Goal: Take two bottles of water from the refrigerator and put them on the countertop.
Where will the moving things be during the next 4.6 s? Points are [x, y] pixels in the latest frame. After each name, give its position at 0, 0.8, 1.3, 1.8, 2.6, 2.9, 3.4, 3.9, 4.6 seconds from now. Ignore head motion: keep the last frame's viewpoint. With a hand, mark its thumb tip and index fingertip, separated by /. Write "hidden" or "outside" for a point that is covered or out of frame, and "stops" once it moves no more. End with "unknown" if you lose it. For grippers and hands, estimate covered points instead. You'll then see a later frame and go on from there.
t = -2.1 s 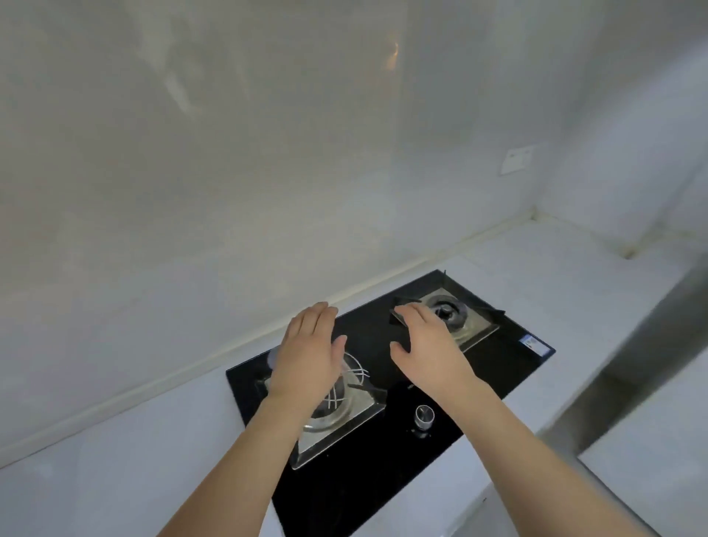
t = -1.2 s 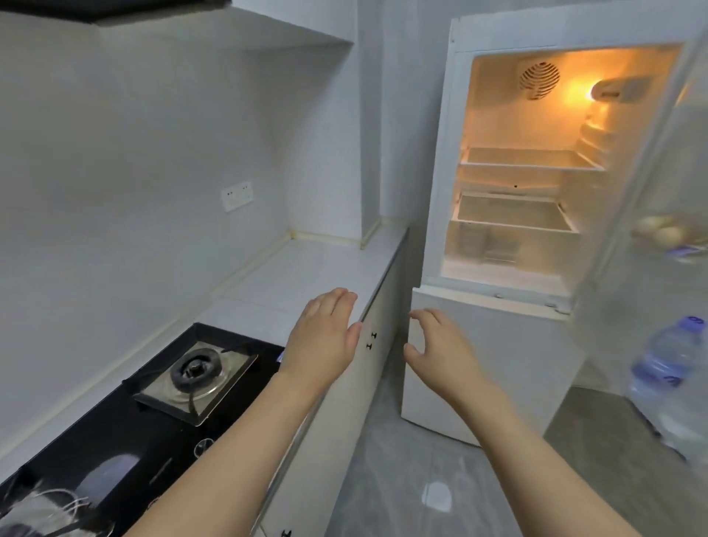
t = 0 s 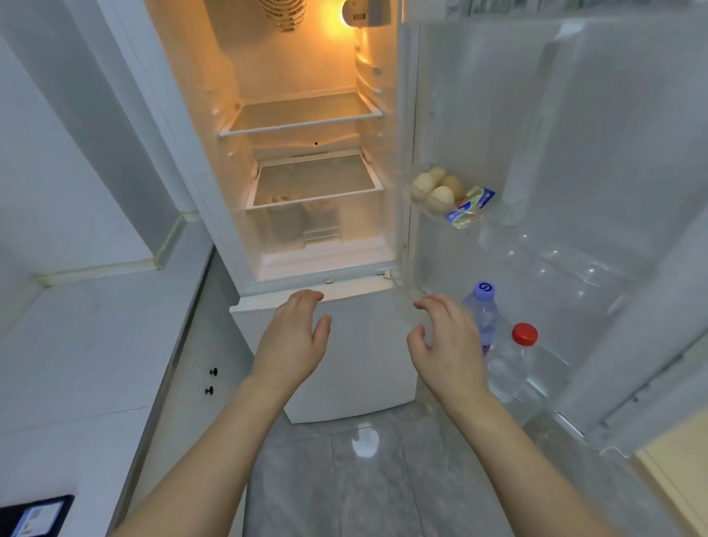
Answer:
purple-capped water bottle: [481, 313] [474, 325] [462, 322] [394, 296] [120, 471] outside outside hidden hidden
red-capped water bottle: [512, 363] [508, 353] [512, 351] [462, 329] [214, 397] [7, 509] outside hidden hidden
left hand: [325, 315]/[320, 295] [495, 295]/[485, 276] [474, 295]/[467, 288] [401, 282]/[386, 272] [40, 499]/[27, 480] outside unknown
right hand: [422, 329]/[417, 306] [503, 335]/[514, 338] [509, 328]/[518, 331] [459, 312]/[468, 300] [141, 424]/[158, 409] outside unknown

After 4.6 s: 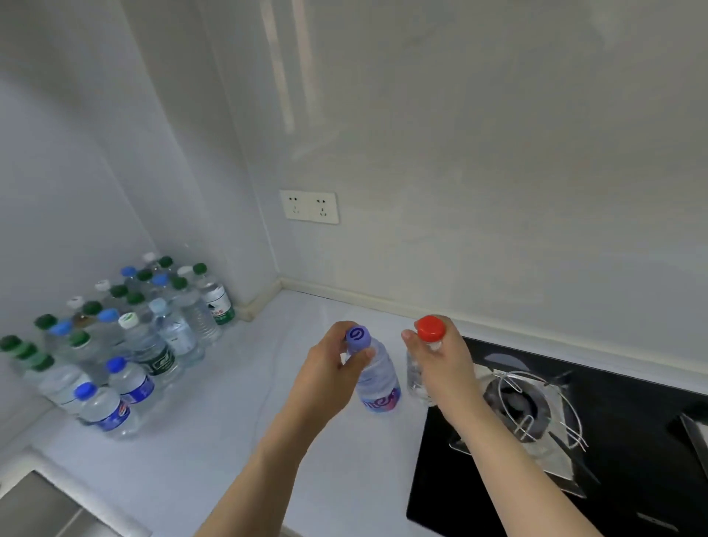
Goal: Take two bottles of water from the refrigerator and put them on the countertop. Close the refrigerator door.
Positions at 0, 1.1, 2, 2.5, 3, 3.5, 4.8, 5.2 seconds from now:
purple-capped water bottle: [374, 372] [208, 345] [221, 319] [220, 319] [217, 319] [217, 319] hidden hidden
red-capped water bottle: [424, 360] [242, 310] [232, 302] [233, 303] [231, 305] [231, 305] hidden hidden
left hand: [364, 347]/[365, 334] [197, 326]/[194, 316] [211, 304]/[205, 298] [212, 305]/[204, 299] [209, 297]/[196, 285] [266, 275]/[257, 254] outside outside
right hand: [406, 332]/[414, 332] [221, 307]/[230, 304] [217, 296]/[223, 292] [217, 295]/[224, 291] [241, 294]/[252, 281] [303, 285]/[314, 264] outside unknown

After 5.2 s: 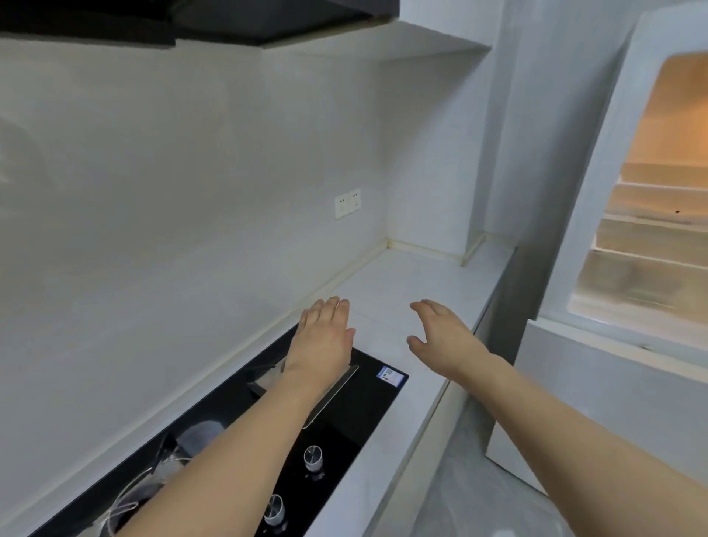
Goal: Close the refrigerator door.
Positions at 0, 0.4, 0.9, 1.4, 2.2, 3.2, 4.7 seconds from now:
left hand: [350, 325]/[343, 295] [431, 344]/[415, 314] [540, 366]/[514, 331] [673, 434]/[629, 392] outside unknown
right hand: [410, 331]/[413, 297] [528, 352]/[521, 316] [672, 376]/[650, 330] outside outside unknown

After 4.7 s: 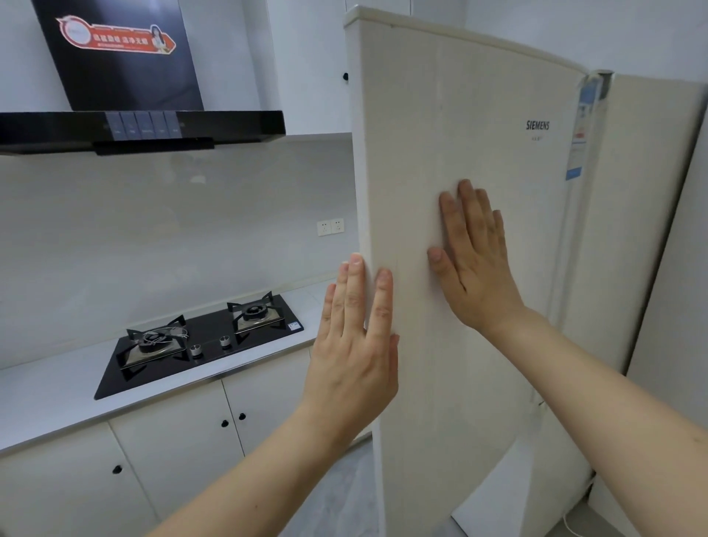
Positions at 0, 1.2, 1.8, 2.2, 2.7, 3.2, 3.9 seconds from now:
white upper refrigerator door: [465, 277] [445, 254] [457, 247] [469, 234] [489, 231] [521, 235] [535, 234]
left hand: [383, 331]/[376, 270] [347, 253]/[318, 215] [356, 231]/[331, 202] [368, 216]/[348, 193] [388, 207]/[372, 187] [408, 202]/[395, 183] [417, 198]/[409, 187]
right hand: [434, 245]/[451, 191] [366, 224]/[366, 189] [371, 211]/[368, 186] [384, 204]/[381, 180] [402, 198]/[400, 175] [419, 194]/[417, 173] [426, 193]/[424, 172]

